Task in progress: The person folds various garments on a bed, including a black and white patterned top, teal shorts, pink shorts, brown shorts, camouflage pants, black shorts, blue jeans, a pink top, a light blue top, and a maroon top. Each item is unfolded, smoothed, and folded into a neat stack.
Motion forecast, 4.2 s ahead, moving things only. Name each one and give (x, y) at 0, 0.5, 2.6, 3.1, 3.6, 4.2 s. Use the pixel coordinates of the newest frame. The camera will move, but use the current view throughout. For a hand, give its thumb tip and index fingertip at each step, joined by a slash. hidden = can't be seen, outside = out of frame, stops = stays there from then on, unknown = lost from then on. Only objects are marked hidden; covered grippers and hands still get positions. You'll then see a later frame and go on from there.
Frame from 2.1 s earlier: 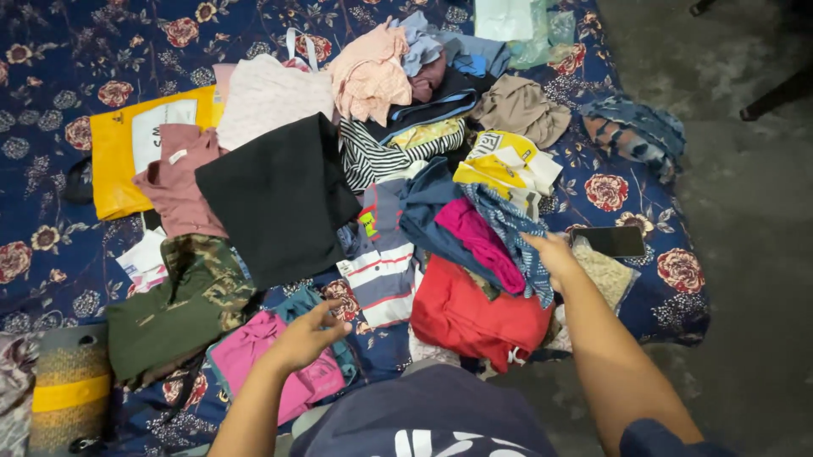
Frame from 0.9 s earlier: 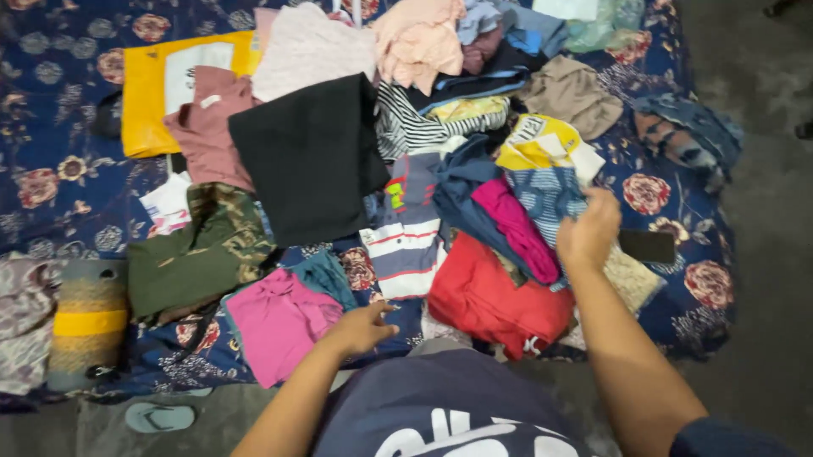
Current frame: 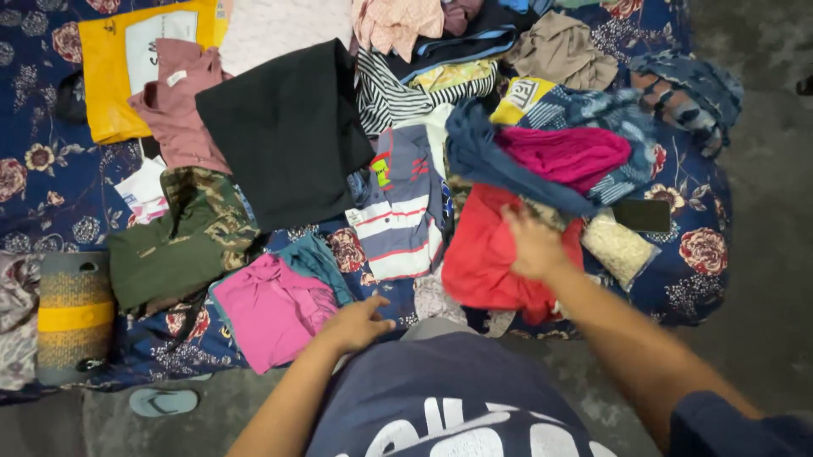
peach patterned top: (398, 20) (398, 20) (398, 20) (398, 20) outside (443, 183)
red garment with white logo: (508, 258) (529, 258) (541, 272) stops
right hand: (511, 263)/(503, 205) (475, 262)/(478, 241) (470, 210)/(463, 209) (466, 119)/(463, 108) unknown

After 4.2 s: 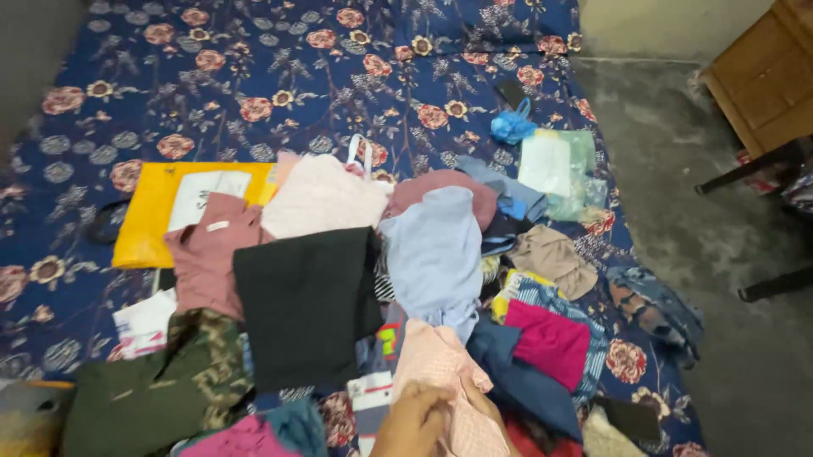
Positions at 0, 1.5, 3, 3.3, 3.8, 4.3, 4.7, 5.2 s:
peach patterned top: (442, 381) outside outside outside (469, 322) (460, 359) (460, 401) (437, 350)
left hand: (437, 418)/(447, 387) outside outside outside (199, 317)/(240, 284) (298, 426)/(311, 408) outside (301, 428)/(321, 414)
right hand: (461, 370)/(419, 395) outside outside outside (732, 330)/(701, 298) (640, 392)/(629, 381) outside (594, 381)/(582, 374)

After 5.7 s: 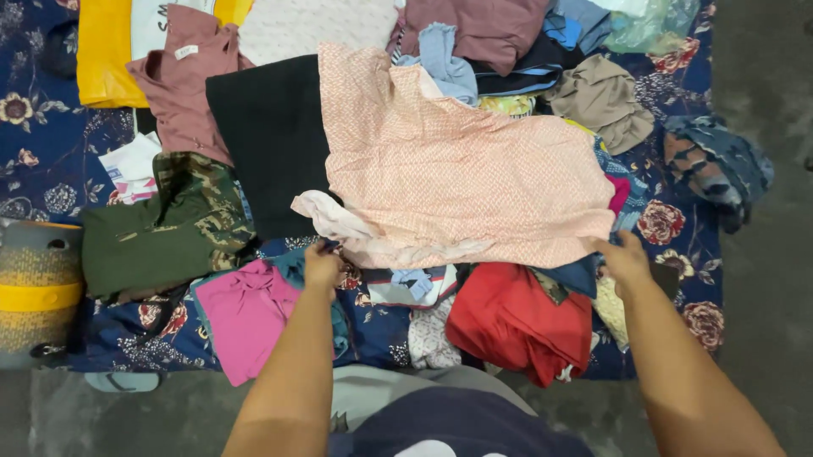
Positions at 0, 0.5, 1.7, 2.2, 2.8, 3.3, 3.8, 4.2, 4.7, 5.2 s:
peach patterned top: (464, 180) (470, 187) (510, 145) (487, 210) (466, 216) (458, 212) (477, 212) (477, 218) (486, 206) (485, 220)
left hand: (339, 257)/(327, 239) (366, 256)/(352, 246) (296, 163)/(307, 165) (333, 296)/(335, 285) (336, 308)/(334, 305) (331, 318)/(329, 313) (339, 321)/(338, 311) (333, 321)/(336, 312) (349, 171)/(328, 161) (338, 214)/(343, 203)
right hand: (593, 241)/(613, 231) (608, 243)/(612, 239) (781, 134)/(802, 98) (632, 278)/(653, 255) (489, 217)/(482, 200) (344, 234)/(332, 220) (448, 279)/(439, 276) (489, 275)/(487, 269) (575, 145)/(561, 120) (607, 193)/(603, 183)

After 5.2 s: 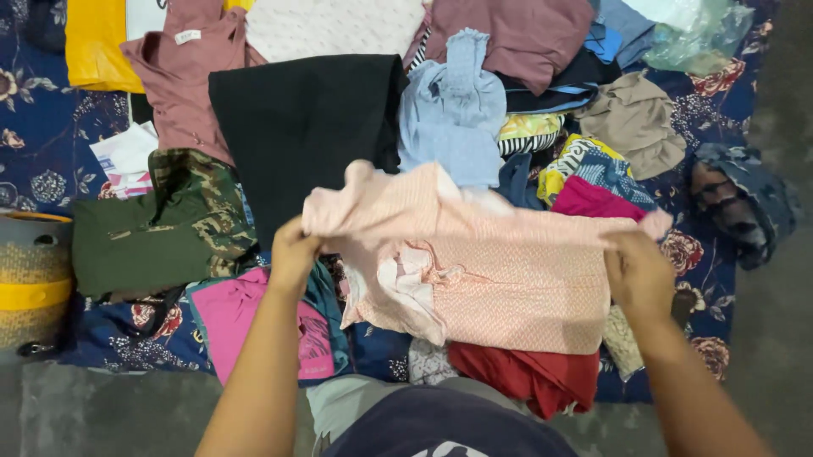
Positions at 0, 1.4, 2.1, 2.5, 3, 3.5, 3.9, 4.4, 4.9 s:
peach patterned top: (476, 260) (475, 300) (504, 274) (512, 287) (583, 296) (585, 297) (586, 323) (399, 337) (320, 244)
left hand: (323, 236)/(329, 226) (325, 287)/(337, 281) (374, 285)/(366, 281) (383, 312)/(387, 295) (616, 399)/(607, 308) (557, 320)/(531, 291) (574, 361)/(559, 304) (330, 384)/(322, 310) (258, 253)/(270, 231)
right hand: (606, 246)/(603, 235) (402, 358)/(401, 349) (429, 312)/(442, 276) (467, 314)/(472, 289) (544, 352)/(547, 324) (595, 349)/(585, 323) (604, 348)/(564, 323) (441, 327)/(415, 307) (335, 235)/(325, 232)

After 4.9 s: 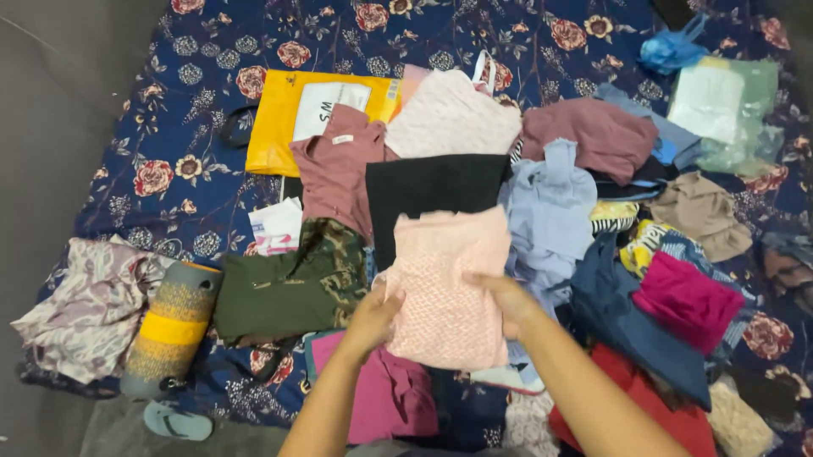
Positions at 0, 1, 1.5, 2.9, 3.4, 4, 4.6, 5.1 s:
peach patterned top: (447, 287) (440, 205) (433, 215) (448, 208) stops
mauve pants: (591, 135) (591, 135) (591, 135) (591, 135) (591, 135) (710, 102) (592, 281) (572, 345)
left hand: (403, 290)/(407, 275) (404, 228)/(406, 241) (399, 274)/(396, 266) (577, 281)/(577, 269) (562, 202)/(581, 190) (554, 163)/(586, 155) (604, 292)/(609, 267) (523, 350)/(522, 308)
right hand: (468, 276)/(454, 276) (472, 243)/(465, 237) (475, 280)/(471, 270) (591, 286)/(576, 280) (645, 148)/(643, 138) (790, 118)/(735, 100) (713, 299)/(706, 263) (769, 367)/(776, 306)

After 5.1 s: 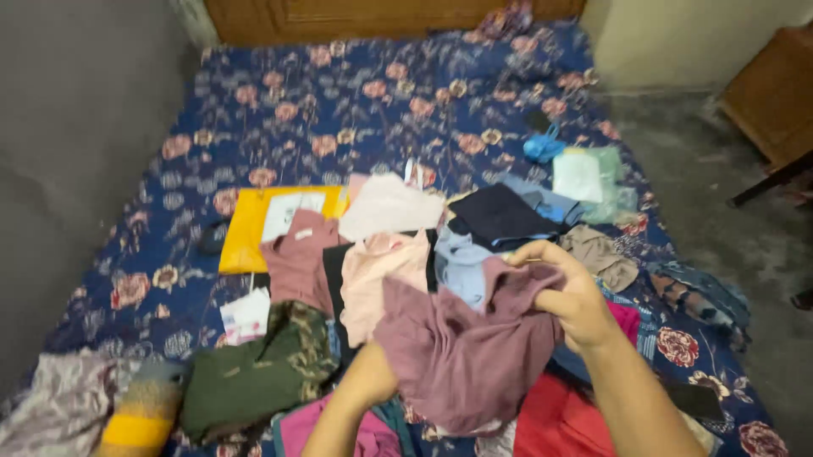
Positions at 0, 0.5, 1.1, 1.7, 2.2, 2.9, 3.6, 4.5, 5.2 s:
mauve pants: (467, 343) (510, 298) (497, 240) (490, 223) (509, 211) (510, 191) (493, 210) (460, 204) (539, 117)
left hand: (423, 345)/(424, 318) (467, 242)/(473, 202) (355, 125)/(376, 109) (348, 130)/(372, 119) (348, 130)/(351, 120) (258, 25)/(270, 50) (294, 21)/outside outside (433, 197)/(462, 193)
right hand: (535, 288)/(526, 250) (562, 192)/(555, 169) (737, 201)/(759, 165) (812, 91)/outside outside outside outside/(772, 52) outside outside

